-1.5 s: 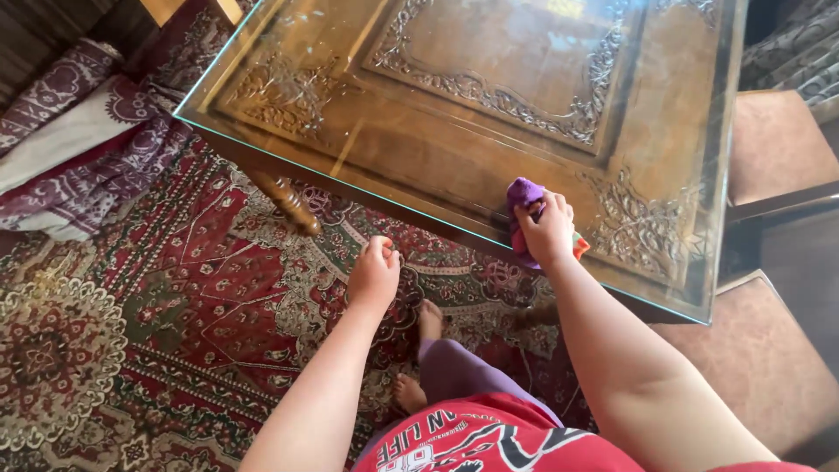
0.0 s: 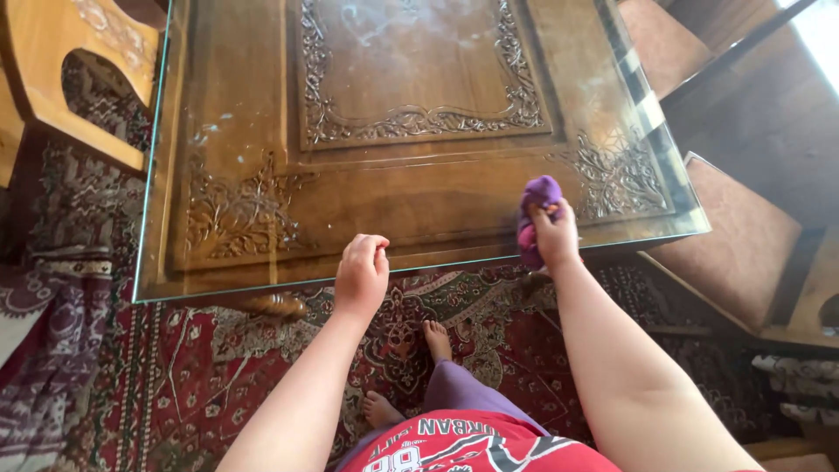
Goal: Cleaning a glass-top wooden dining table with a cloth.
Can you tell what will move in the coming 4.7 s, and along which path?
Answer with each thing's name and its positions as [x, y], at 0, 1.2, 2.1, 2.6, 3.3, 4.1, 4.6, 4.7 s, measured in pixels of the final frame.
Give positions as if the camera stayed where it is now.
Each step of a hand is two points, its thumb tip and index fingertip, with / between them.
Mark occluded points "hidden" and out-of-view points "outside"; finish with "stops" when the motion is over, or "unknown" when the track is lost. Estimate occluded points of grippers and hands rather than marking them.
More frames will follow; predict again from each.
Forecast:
purple and orange cloth: [540, 220] [449, 171] [526, 145] [497, 147] [557, 157] stops
left hand: [380, 250]/[382, 244] [401, 191]/[402, 181] [452, 176]/[455, 166] [458, 165]/[458, 156] [508, 138]/[513, 126] [513, 142]/[521, 132] [513, 134]/[521, 124] [508, 124]/[512, 113]
right hand: [530, 206]/[538, 200] [430, 169]/[437, 144] [504, 140]/[514, 117] [481, 151]/[484, 124] [533, 161]/[545, 136] stops

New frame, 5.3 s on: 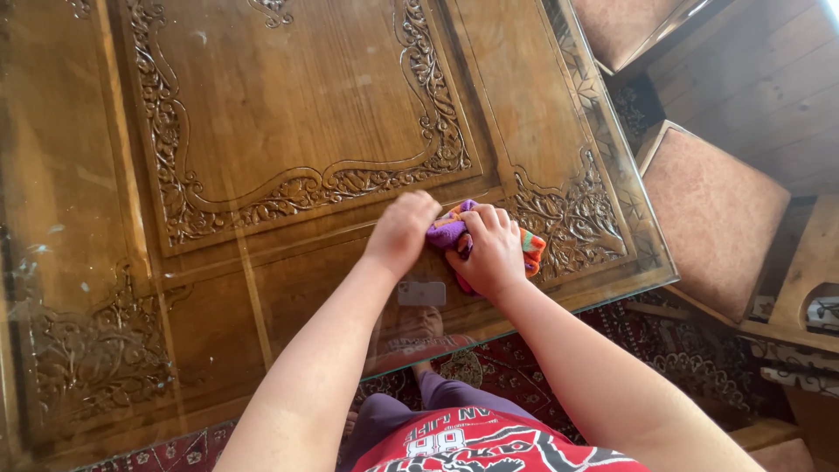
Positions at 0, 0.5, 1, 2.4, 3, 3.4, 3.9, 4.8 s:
purple and orange cloth: [480, 241] [481, 242] [483, 241] [487, 206] [400, 219] [375, 282] [375, 347] [484, 247]
left hand: [431, 220]/[439, 209] [424, 208]/[426, 199] [434, 207]/[436, 200] [405, 250]/[409, 237] [292, 314]/[281, 315] [275, 367]/[268, 370] [285, 394]/[279, 392] [387, 251]/[375, 231]
right hand: [451, 250]/[460, 217] [452, 247]/[461, 216] [451, 250]/[461, 217] [457, 203]/[473, 175] [372, 223]/[376, 189] [347, 289]/[350, 254] [347, 355]/[352, 317] [456, 248]/[472, 215]

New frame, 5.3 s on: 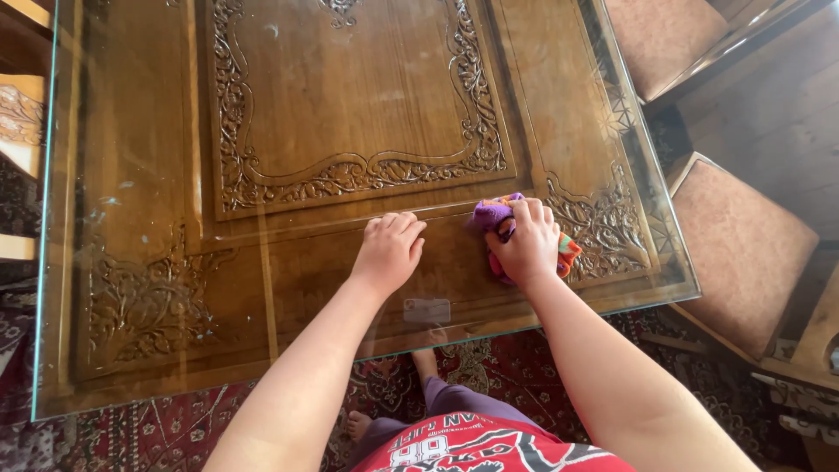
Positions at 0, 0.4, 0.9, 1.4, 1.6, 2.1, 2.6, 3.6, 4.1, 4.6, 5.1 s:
purple and orange cloth: [519, 236] [519, 238] [518, 236] [528, 234] [549, 231] [552, 230] [543, 211] [359, 290] [307, 360] [264, 422] [339, 345]
left hand: [417, 240]/[418, 226] [422, 240]/[423, 224] [422, 231]/[420, 221] [459, 225]/[458, 207] [471, 217]/[473, 200] [476, 195]/[474, 170] [445, 240]/[449, 211] [257, 352]/[250, 351] [199, 438]/[194, 446] [166, 465]/[163, 469] [208, 398]/[202, 394]
right hand: [490, 236]/[510, 206] [489, 236]/[510, 207] [489, 236]/[510, 207] [499, 225]/[525, 203] [519, 221]/[549, 202] [523, 220]/[553, 200] [517, 199]/[548, 176] [331, 300]/[335, 263] [276, 369]/[280, 335] [237, 439]/[226, 400] [308, 345]/[316, 311]

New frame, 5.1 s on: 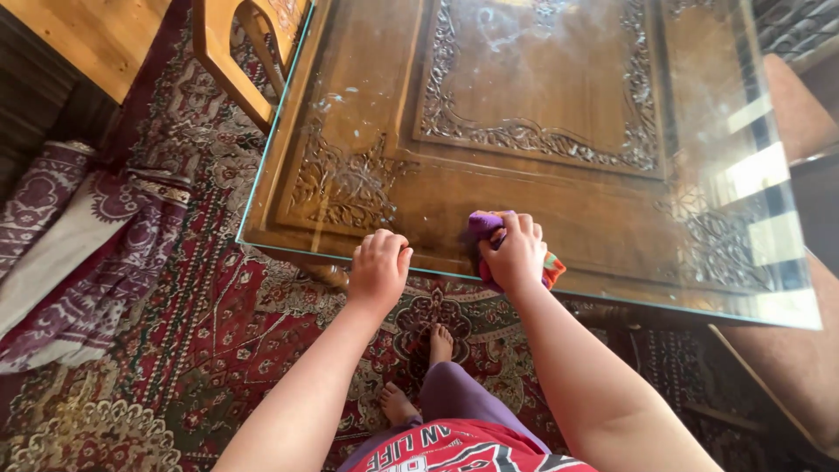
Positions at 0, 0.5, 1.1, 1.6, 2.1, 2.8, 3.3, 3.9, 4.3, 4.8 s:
purple and orange cloth: [510, 250] [516, 157] [458, 161] [583, 135] [479, 137] [358, 197] [257, 242] [429, 231] [338, 220] [376, 227]
left hand: [410, 249]/[403, 246] [372, 191]/[361, 174] [373, 188]/[364, 169] [370, 188]/[361, 171] [366, 189]/[358, 174] [237, 203]/[220, 181] [201, 223]/[189, 200] [255, 197]/[240, 181] [215, 225]/[197, 212] [261, 204]/[239, 183]
right hand: [482, 244]/[499, 217] [494, 150]/[513, 131] [437, 163]/[439, 135] [571, 119]/[580, 120] [461, 131]/[470, 112] [335, 193]/[346, 167] [233, 251]/[231, 212] [408, 221]/[424, 205] [317, 218]/[327, 189] [360, 222]/[371, 202]

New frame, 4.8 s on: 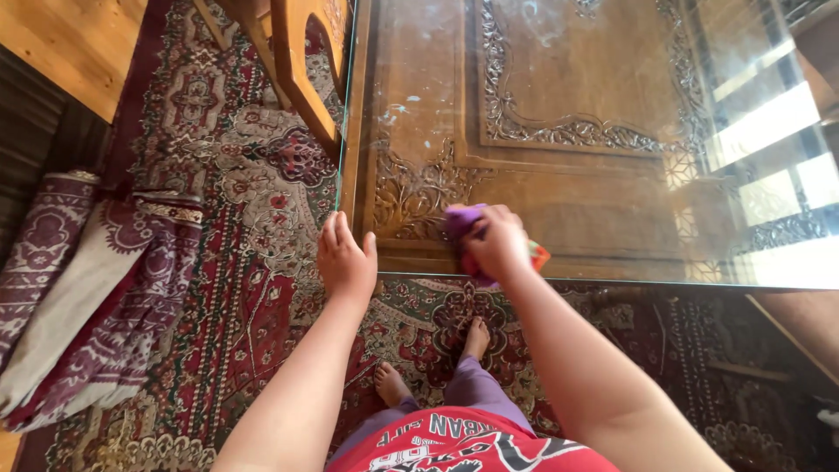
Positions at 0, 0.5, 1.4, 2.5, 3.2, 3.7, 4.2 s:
purple and orange cloth: [486, 243] [465, 256] [500, 245] [350, 231] [456, 228] [449, 204] [409, 171]
left hand: [366, 231]/[339, 212] [380, 244]/[337, 212] [378, 245]/[336, 212] [322, 228]/[318, 214] [322, 231]/[318, 228] [352, 218]/[334, 220] [351, 218]/[331, 215]
right hand: [469, 239]/[477, 218] [446, 249]/[452, 232] [481, 233]/[492, 221] [334, 235]/[324, 209] [431, 223]/[442, 195] [425, 207]/[430, 178] [386, 173]/[388, 144]

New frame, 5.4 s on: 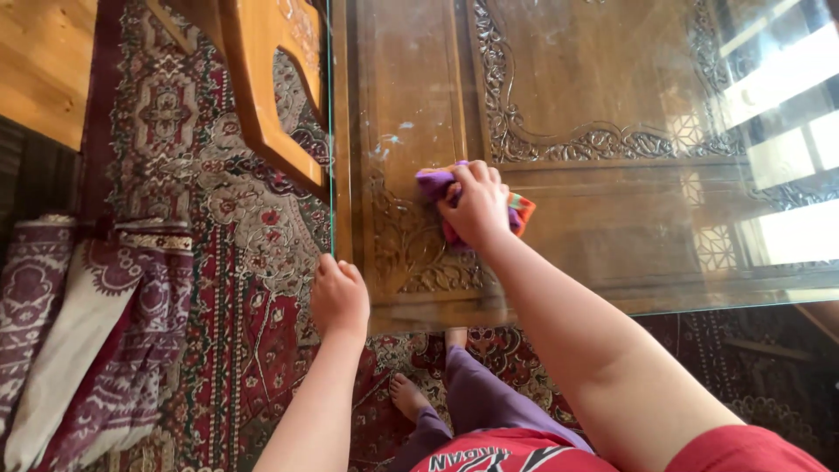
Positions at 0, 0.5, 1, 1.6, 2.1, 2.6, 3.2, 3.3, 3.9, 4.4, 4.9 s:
purple and orange cloth: [471, 206] [417, 247] [476, 274] [520, 232] [472, 237] [567, 239] [660, 205] [663, 203] [652, 189] [575, 190] [427, 241]
left hand: [341, 261]/[333, 267] [344, 257]/[334, 262] [366, 261]/[340, 234] [372, 260]/[345, 232] [375, 259]/[348, 231] [480, 241]/[451, 211] [576, 238]/[554, 209] [574, 238]/[551, 209] [549, 240]/[533, 207] [455, 238]/[439, 206] [355, 265]/[327, 239]
right hand: [442, 203]/[452, 172] [393, 258]/[394, 222] [449, 283]/[450, 249] [491, 226]/[507, 198] [447, 246]/[451, 208] [544, 255]/[539, 223] [635, 217]/[637, 182] [639, 214]/[641, 180] [625, 192]/[631, 162] [547, 186]/[558, 158] [405, 249]/[404, 215]

